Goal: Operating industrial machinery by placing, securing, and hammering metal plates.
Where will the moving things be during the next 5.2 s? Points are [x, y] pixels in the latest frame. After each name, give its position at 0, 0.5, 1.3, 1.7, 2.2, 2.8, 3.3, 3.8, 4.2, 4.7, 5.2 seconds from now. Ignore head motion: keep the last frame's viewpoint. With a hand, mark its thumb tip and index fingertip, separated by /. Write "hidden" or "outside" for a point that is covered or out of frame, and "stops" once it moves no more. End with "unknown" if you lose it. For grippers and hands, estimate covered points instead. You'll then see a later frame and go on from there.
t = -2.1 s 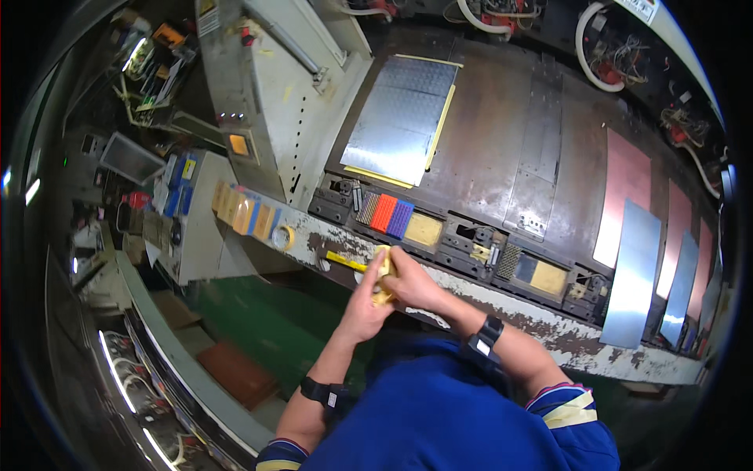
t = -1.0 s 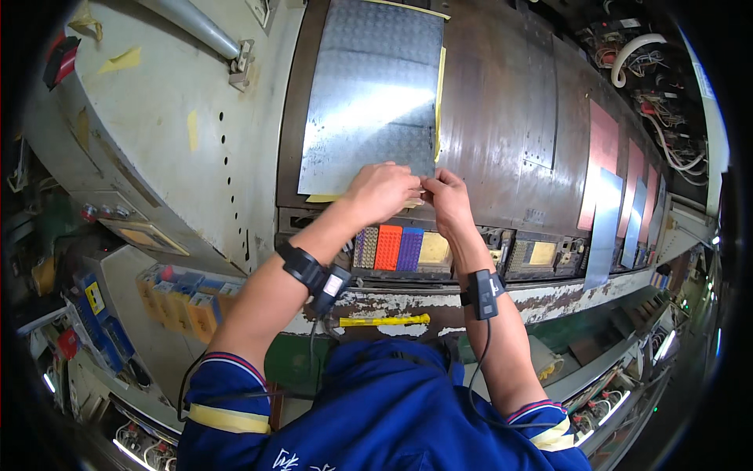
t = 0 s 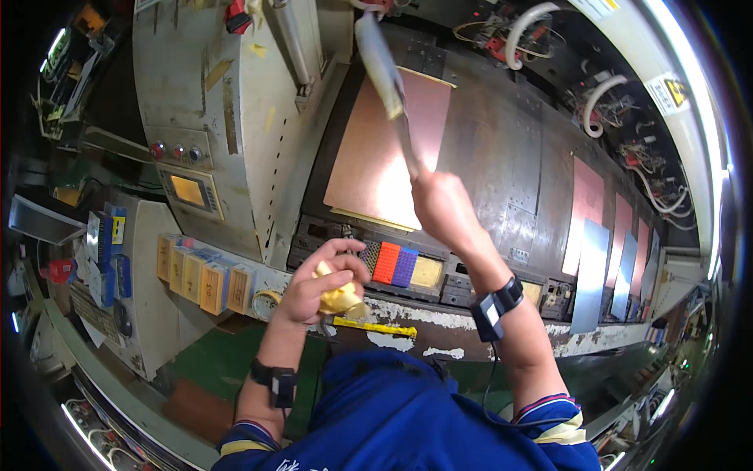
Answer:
crumpled wad of yellow tape: [337, 291] [419, 346] [437, 403] [324, 367] [268, 313] [278, 296] [311, 287] [435, 208] [408, 167] [432, 182] [530, 322]
thin aluminium sheet: [388, 88] [421, 272] [606, 318] [585, 314] stops
strip of yellow masking tape: [373, 220] [373, 220] [373, 220] [373, 220] [373, 220] [373, 220] [357, 198] [436, 175] hidden hidden hidden
strip of yellow masking tape: [426, 77] [426, 77] [426, 77] [426, 77] [426, 77] [426, 77] [426, 77] [426, 77] [430, 79] [501, 127] [523, 296]
left hand: [347, 273]/[361, 245] [420, 317]/[429, 318] [432, 409]/[439, 380] [309, 357]/[321, 359] [252, 293]/[273, 296] [264, 276]/[282, 284] [310, 272]/[315, 266] [432, 197]/[429, 200] [407, 151]/[409, 147] [439, 173]/[441, 164] [548, 306]/[547, 313]
right hand: [419, 186]/[415, 172] [488, 336]/[487, 317] [567, 350]/[562, 351] [453, 281]/[452, 286] [342, 207]/[338, 202] [345, 212]/[339, 205] [363, 202]/[364, 200] [440, 170]/[443, 173] [395, 71]/[403, 68] [511, 165]/[510, 167] [530, 332]/[529, 330]

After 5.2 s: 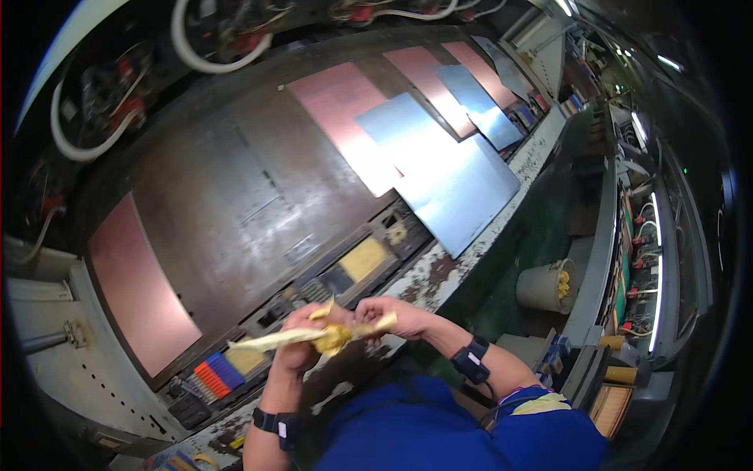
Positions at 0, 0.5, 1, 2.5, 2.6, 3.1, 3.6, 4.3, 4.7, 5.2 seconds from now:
crumpled wad of yellow tape: [332, 338] [430, 314] [433, 329] [566, 233] [562, 227] [542, 194] [550, 142] [555, 147] [559, 155] [536, 101]
thin aluminium sheet: [461, 192] [472, 187] [481, 175] [490, 109] [502, 103] [509, 73] [509, 68] [496, 64] stops
left hand: [315, 320]/[330, 319] [430, 308]/[418, 304] [426, 318]/[409, 301] [556, 224]/[557, 221] [555, 220]/[554, 218] [536, 187]/[533, 186] [544, 135]/[538, 136] [549, 141]/[545, 142] [553, 149]/[547, 150] [534, 96]/[524, 94]
right hand: [363, 330]/[363, 325] [463, 228]/[459, 231] [490, 206]/[485, 199] [503, 121]/[496, 119] [514, 115]/[507, 113] [515, 90]/[514, 92] [519, 89]/[517, 87] [510, 77]/[509, 79] [510, 78]/[508, 81] [511, 89]/[507, 93]

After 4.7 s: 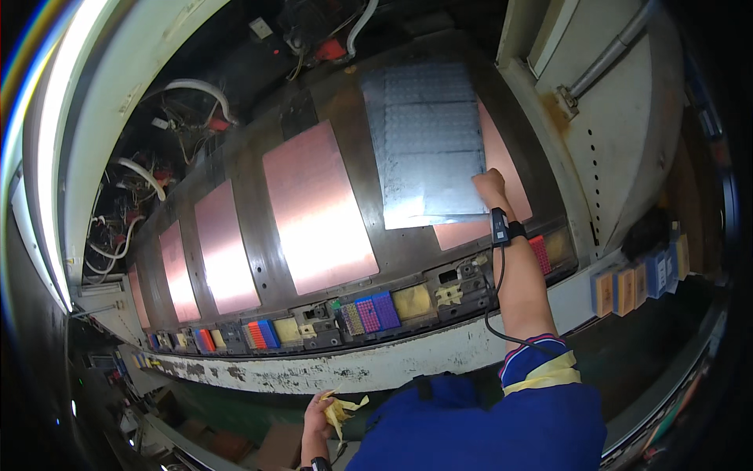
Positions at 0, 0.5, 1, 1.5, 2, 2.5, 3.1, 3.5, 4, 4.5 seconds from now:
crumpled wad of yellow tape: [337, 412] [356, 316] [351, 330] [335, 391] [347, 432] [363, 434] [384, 445] [419, 440] [435, 426] [371, 467]
thin aluminium sheet: [432, 147] [430, 148] [438, 136] [511, 197] [482, 364] [539, 442] [552, 373] hidden hidden hidden
left hand: [330, 400]/[331, 391] [355, 307]/[356, 284] [351, 318]/[356, 299] [328, 381]/[334, 364] [346, 427]/[352, 418] [360, 425]/[365, 425] [380, 436]/[384, 433] [406, 437]/[413, 433] [433, 456]/[432, 441] outside
right hand: [480, 178]/[482, 180] [428, 225]/[427, 227] [449, 181]/[442, 183] [524, 288]/[522, 287] [468, 420]/[471, 411] [526, 463]/[535, 455] [554, 389]/[559, 380] [512, 360]/[511, 359] [433, 403]/[434, 405] [368, 456]/[372, 452]

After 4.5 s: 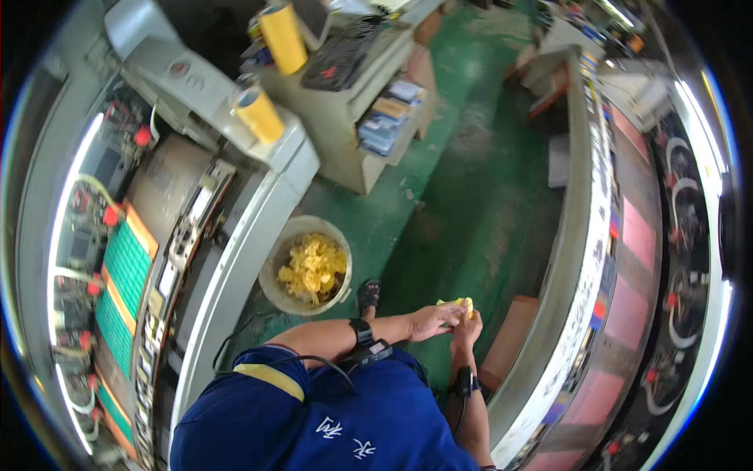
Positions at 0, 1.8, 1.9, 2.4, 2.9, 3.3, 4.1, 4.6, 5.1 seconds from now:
left hand: [458, 325]/[467, 317] [414, 195]/[409, 200] [413, 188]/[408, 191] [484, 125]/[482, 128] [507, 85]/[503, 86] [573, 73]/[571, 74] [653, 82]/[656, 84] [635, 100]/[636, 99] [623, 118]/[620, 121]
right hand: [468, 308]/[463, 310] [495, 281]/[494, 278] [500, 280]/[499, 276] [565, 190]/[564, 194] [578, 125]/[578, 131] [591, 110]/[596, 115] [598, 116]/[596, 118] [616, 137]/[615, 142] [623, 143]/[620, 143]

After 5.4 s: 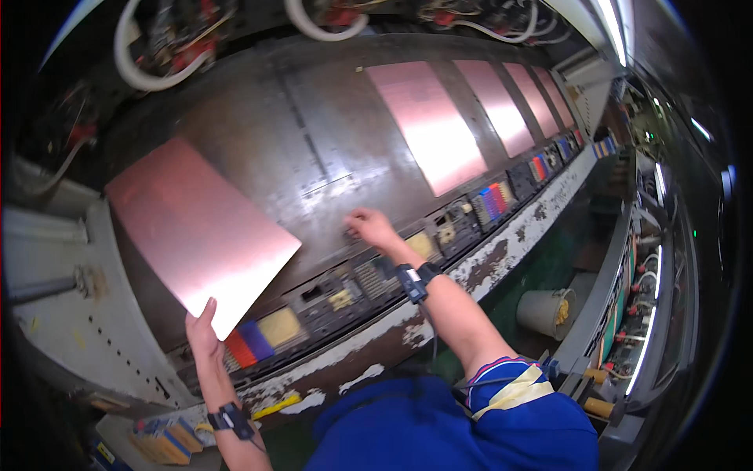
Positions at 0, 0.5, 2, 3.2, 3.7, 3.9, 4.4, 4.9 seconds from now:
copper-clad panel with tan backing: [202, 233] [337, 246] hidden hidden hidden hidden hidden hidden
copper-clad panel with tan backing: [428, 124] [424, 130] [488, 178] [481, 190] stops
copper-clad panel with tan backing: [494, 106] [494, 106] [494, 106] [510, 114] [549, 151] [536, 156] hidden hidden
copper-clad panel with tan backing: [532, 99] [532, 99] [532, 99] [522, 109] [570, 116] [562, 145] [508, 175] [518, 166]
left hand: [210, 301]/[203, 288] [350, 336]/[325, 317] [505, 168]/[495, 172] [525, 148]/[515, 145] [558, 188]/[551, 185] [549, 185]/[548, 187] [542, 201]/[537, 207] [568, 155]/[567, 158]
right hand: [346, 219]/[346, 223] [464, 163]/[474, 159] [550, 134]/[547, 134] [548, 124]/[551, 129] [591, 145]/[590, 146] [584, 183]/[582, 182] [570, 139]/[569, 140] [566, 117]/[566, 124]

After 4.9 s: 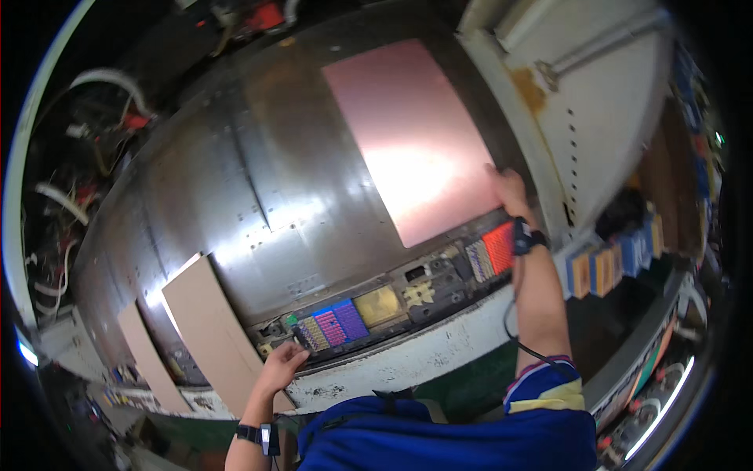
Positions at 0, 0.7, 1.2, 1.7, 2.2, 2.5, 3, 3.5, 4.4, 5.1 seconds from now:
copper-clad panel with tan backing: [149, 359] [149, 359] [149, 359] [157, 364] [173, 376] [207, 364] [225, 342] [224, 346] [480, 447] [551, 355]
copper-clad panel with tan backing: [414, 141] [242, 322] [207, 341] [207, 341] [207, 341] hidden hidden hidden hidden hidden
left hand: [306, 354]/[304, 356] [248, 376]/[258, 369] [178, 395]/[179, 395] [166, 397]/[172, 397] [191, 414]/[193, 406] [217, 400]/[223, 394] [229, 388]/[230, 388] [239, 404]/[249, 395] outside [526, 367]/[524, 367]
right hand: [483, 170]/[495, 181] [309, 361]/[304, 351] [279, 378]/[290, 377] [185, 375]/[193, 371] [203, 370]/[211, 369] [252, 368]/[260, 366] [251, 344]/[270, 335] [249, 331]/[264, 323] [514, 430]/[510, 419] [554, 351]/[548, 356]

